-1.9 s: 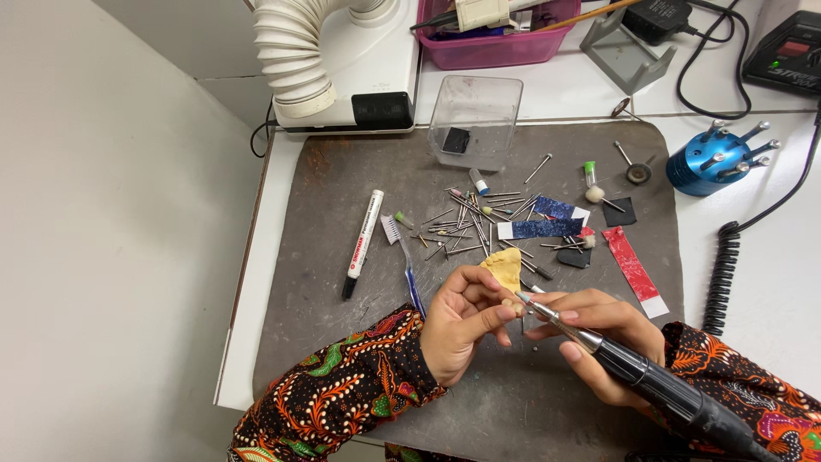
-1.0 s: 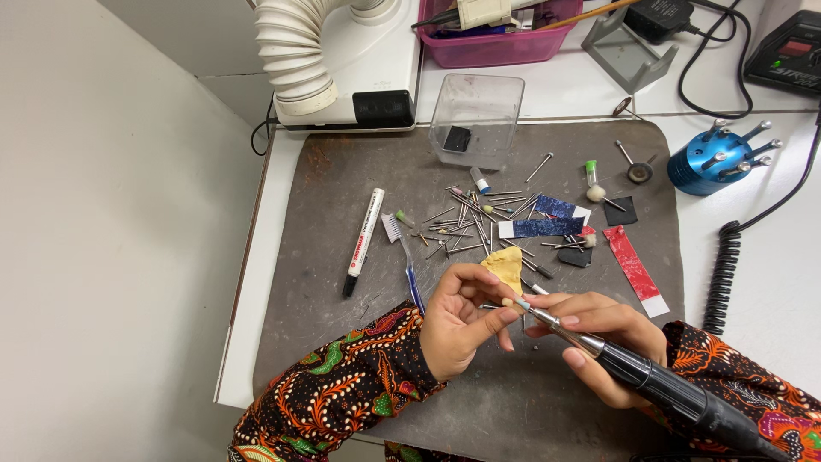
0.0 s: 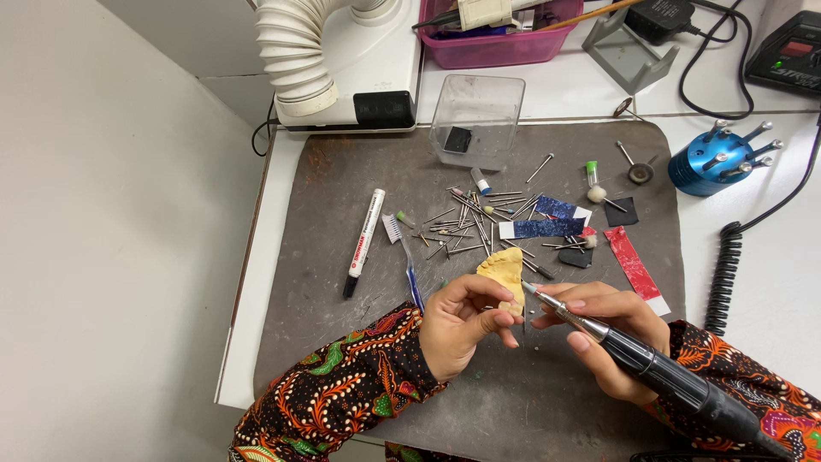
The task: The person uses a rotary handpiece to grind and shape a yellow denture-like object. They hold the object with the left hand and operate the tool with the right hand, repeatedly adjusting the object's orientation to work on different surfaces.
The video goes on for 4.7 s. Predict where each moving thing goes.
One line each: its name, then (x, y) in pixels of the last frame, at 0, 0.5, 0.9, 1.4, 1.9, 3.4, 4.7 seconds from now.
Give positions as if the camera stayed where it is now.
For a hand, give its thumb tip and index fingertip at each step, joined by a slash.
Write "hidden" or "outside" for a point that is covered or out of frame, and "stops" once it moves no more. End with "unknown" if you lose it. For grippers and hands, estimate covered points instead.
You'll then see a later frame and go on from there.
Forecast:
black rotary handpiece: (657, 370) (657, 367) (657, 367) (664, 337) (664, 318) (636, 294) (640, 297)
small tooth-colored dental bridge: (511, 308) (515, 312) (518, 312) (510, 270) (503, 276) (491, 267) (478, 279)
left hand: (504, 316)/(506, 297) (508, 323)/(508, 302) (514, 324)/(513, 303) (506, 276)/(505, 260) (505, 283)/(495, 268) (498, 272)/(492, 256) (486, 287)/(474, 265)
right hand: (576, 332)/(576, 304) (579, 330)/(579, 302) (581, 329)/(579, 301) (594, 299)/(598, 275) (595, 278)/(595, 256) (568, 258)/(566, 231) (573, 263)/(574, 238)

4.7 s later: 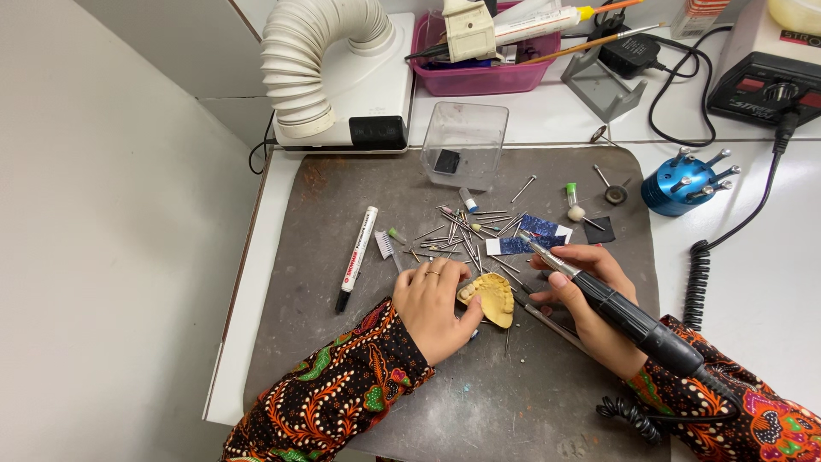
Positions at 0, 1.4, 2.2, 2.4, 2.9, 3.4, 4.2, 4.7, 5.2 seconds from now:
black rotary handpiece: (616, 308) (583, 328) (590, 355) (589, 361) (589, 371) (588, 373) (590, 365) (603, 350) (607, 354)
yellow dental cast: (490, 299) (496, 313) (512, 310) (514, 310) (516, 317) (517, 317) (512, 319) (516, 325) (516, 329)
small tooth-colored dental bridge: (467, 291) hidden hidden hidden hidden hidden hidden (499, 304) (502, 305)
left hand: (474, 299)/(463, 278) (479, 307)/(474, 294) (495, 319)/(500, 299) (500, 319)/(501, 308) (503, 336)/(499, 311) (501, 345)/(497, 315) (490, 330)/(501, 324) (498, 315)/(500, 291) (499, 313)/(502, 298)
right hand: (555, 276)/(556, 253) (527, 300)/(527, 280) (528, 333)/(537, 310) (528, 340)/(541, 316) (526, 341)/(543, 323) (529, 341)/(543, 324) (528, 341)/(540, 322) (537, 313)/(539, 303) (535, 311)/(535, 299)

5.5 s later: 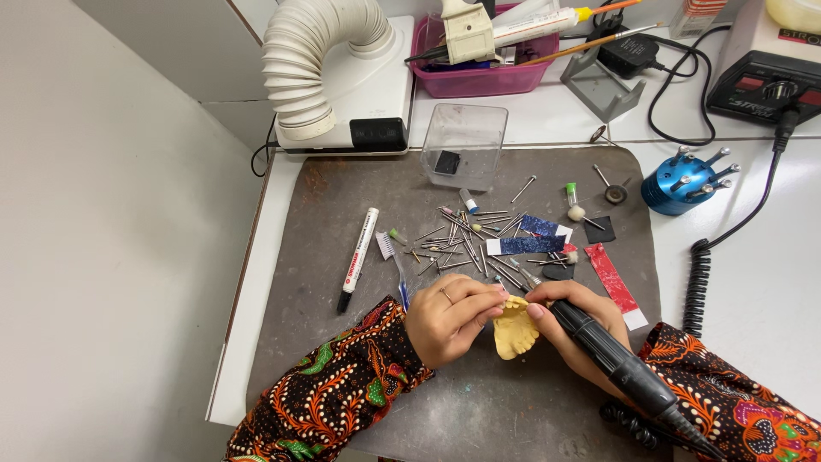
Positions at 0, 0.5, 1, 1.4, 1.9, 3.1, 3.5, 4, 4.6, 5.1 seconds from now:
black rotary handpiece: (605, 352) (597, 348) (601, 347) (592, 348) (590, 348) (585, 342) (591, 340) (586, 346) (588, 342) (599, 340)

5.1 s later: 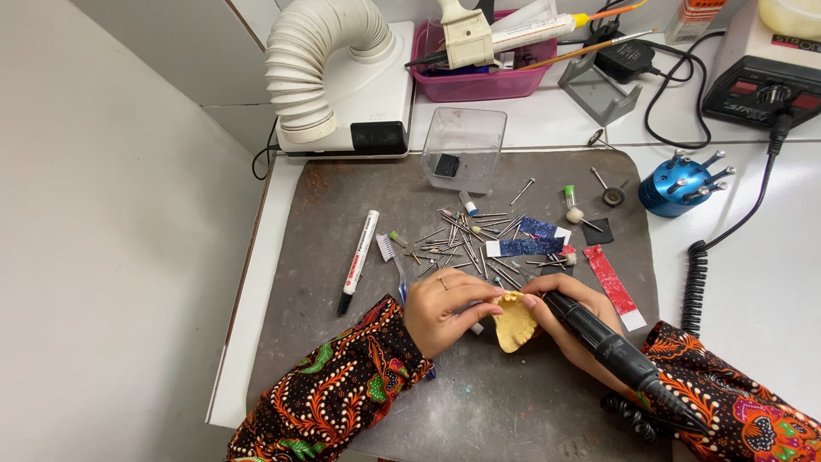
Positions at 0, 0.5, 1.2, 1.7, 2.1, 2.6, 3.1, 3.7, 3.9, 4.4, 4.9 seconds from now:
black rotary handpiece: (598, 339) (600, 345) (607, 339) (595, 350) (581, 358) (584, 367) (584, 371) (596, 348) (595, 348) (590, 350) (571, 345)
yellow dental cast: (514, 322) (513, 323) (515, 319) (514, 316) (513, 301) (515, 303) (514, 308) (517, 324) (517, 324) (513, 337) (501, 321)
small tooth-colored dental bridge: (498, 300) (498, 300) (497, 296) (501, 296) (495, 305) (496, 318) (495, 324) (499, 302) (498, 302) (496, 312) (488, 288)
left hand: (498, 310)/(498, 292) (499, 309)/(497, 292) (505, 315)/(501, 285) (496, 304)/(500, 288) (500, 314)/(502, 278) (503, 322)/(501, 290) (504, 324)/(500, 294) (504, 316)/(500, 281) (503, 316)/(500, 288) (498, 310)/(496, 306) (494, 297)/(490, 278)
right hand: (527, 301)/(525, 294) (527, 306)/(527, 298) (532, 299)/(530, 292) (533, 311)/(532, 297) (529, 322)/(535, 307) (531, 333)/(543, 318) (531, 336)/(542, 321) (539, 309)/(545, 300) (537, 310)/(543, 301) (527, 316)/(532, 303) (520, 313)/(524, 299)

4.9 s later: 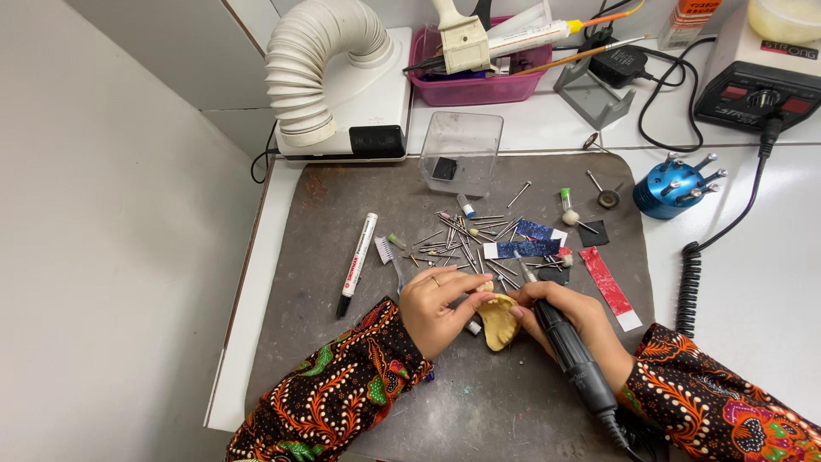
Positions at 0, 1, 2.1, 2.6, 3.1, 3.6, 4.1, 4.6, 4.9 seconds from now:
black rotary handpiece: (567, 344) (593, 284) (576, 261) (576, 261) (577, 263) (578, 265) (584, 271) (594, 273) (595, 289)
blue articulating paper strip: (539, 232) (539, 232) (539, 232) (539, 232) (539, 232) (539, 232) (539, 232) (545, 215) (535, 222)
blue articulating paper strip: (522, 249) (519, 262) stops
red articulating paper strip: (562, 253) (562, 253) (562, 253) (562, 253) (562, 253) (562, 253) (562, 253) (554, 241) (561, 236)
right hand: (516, 313)/(520, 299) (554, 259)/(558, 237) (574, 242)/(565, 223) (573, 243)/(566, 222) (575, 242)/(569, 224) (570, 247)/(572, 228) (575, 240)/(570, 230) (565, 236)/(581, 224) (556, 247)/(574, 237)

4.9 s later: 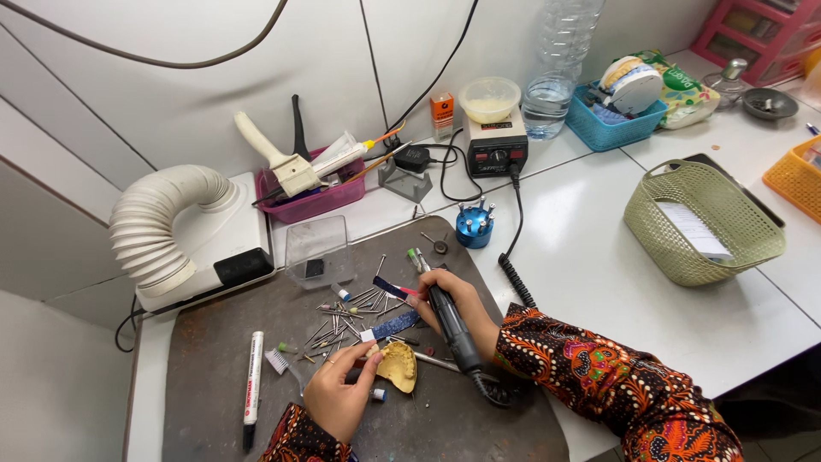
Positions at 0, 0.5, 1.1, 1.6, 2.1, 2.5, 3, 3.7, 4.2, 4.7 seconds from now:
black rotary handpiece: (452, 323) (456, 360) (449, 370) (448, 369) (447, 374) (447, 376) (445, 376) stops
small tooth-colored dental bridge: (375, 350) (376, 356) (371, 361) (373, 366) (380, 371) (379, 368) (379, 372) (379, 371) hidden hidden
blue articulating paper strip: (390, 289) (392, 321) (376, 344) (380, 344) (374, 351) (378, 350) (377, 352) stops
left hand: (378, 357)/(371, 342) (380, 364)/(375, 351) (375, 369)/(370, 351) (375, 376)/(371, 360) (382, 380)/(379, 366) (380, 376)/(376, 361) (385, 382)/(375, 367) (380, 375)/(373, 371) (380, 372)/(371, 378) (382, 375)/(372, 385)
right hand: (413, 302)/(421, 289) (411, 344)/(417, 328) (398, 364)/(406, 348) (397, 368)/(404, 352) (397, 372)/(400, 351) (396, 375)/(400, 355) (395, 376)/(399, 355) (390, 375)/(394, 355) stops

